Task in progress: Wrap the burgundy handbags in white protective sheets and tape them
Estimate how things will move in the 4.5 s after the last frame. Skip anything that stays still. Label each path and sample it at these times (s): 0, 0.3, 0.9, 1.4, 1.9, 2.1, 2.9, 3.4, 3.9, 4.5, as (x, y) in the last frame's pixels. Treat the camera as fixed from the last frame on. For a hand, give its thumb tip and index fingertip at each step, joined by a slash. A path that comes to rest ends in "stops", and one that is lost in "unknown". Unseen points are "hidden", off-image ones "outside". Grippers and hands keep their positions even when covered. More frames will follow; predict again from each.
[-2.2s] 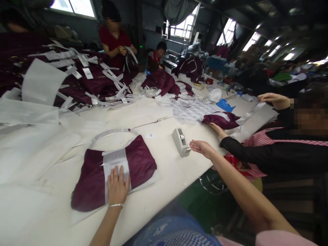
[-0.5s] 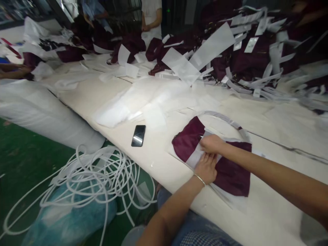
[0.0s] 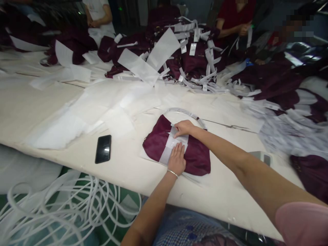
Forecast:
burgundy handbag with white wrap band: (175, 146) (171, 144) (166, 145) (165, 144) (165, 144) (166, 144) (177, 146) (177, 147) (173, 145) (175, 149)
piece of clear tape: (174, 131) (178, 137) (178, 137) (178, 137) (178, 137) (178, 137) hidden hidden hidden hidden
piece of clear tape: hidden hidden hidden (283, 196) (278, 202) (276, 198) (173, 143) (177, 140) (179, 140) hidden
left hand: (183, 159)/(185, 146) (182, 158)/(185, 146) (185, 158)/(187, 147) (185, 159)/(188, 147) (185, 158)/(188, 147) (184, 156)/(184, 144) (168, 146)/(167, 138) (170, 147)/(168, 138) (187, 158)/(186, 147) (173, 142)/(175, 133)
right hand: (176, 136)/(179, 131) (234, 141)/(233, 140) (270, 175)/(270, 178) (287, 203)/(287, 202) (272, 201)/(277, 206) (267, 201)/(265, 200) (179, 151)/(178, 150) (182, 146)/(184, 140) (206, 147)/(204, 143) (203, 154)/(213, 152)

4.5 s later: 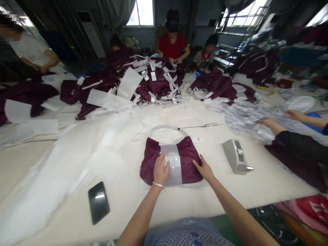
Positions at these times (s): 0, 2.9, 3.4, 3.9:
burgundy handbag with white wrap band: (171, 163) (210, 125) stops
burgundy handbag: hidden (167, 85) (169, 103) (168, 100)
left hand: (167, 162)/(165, 153) (162, 108)/(160, 108) (162, 96)/(160, 90) (156, 94)/(151, 95)

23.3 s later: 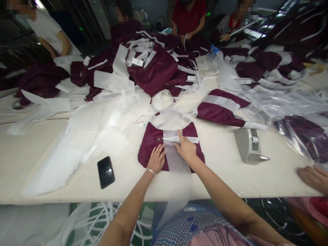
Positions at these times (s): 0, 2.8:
right hand: (176, 143)/(180, 130) (157, 146)/(161, 138)

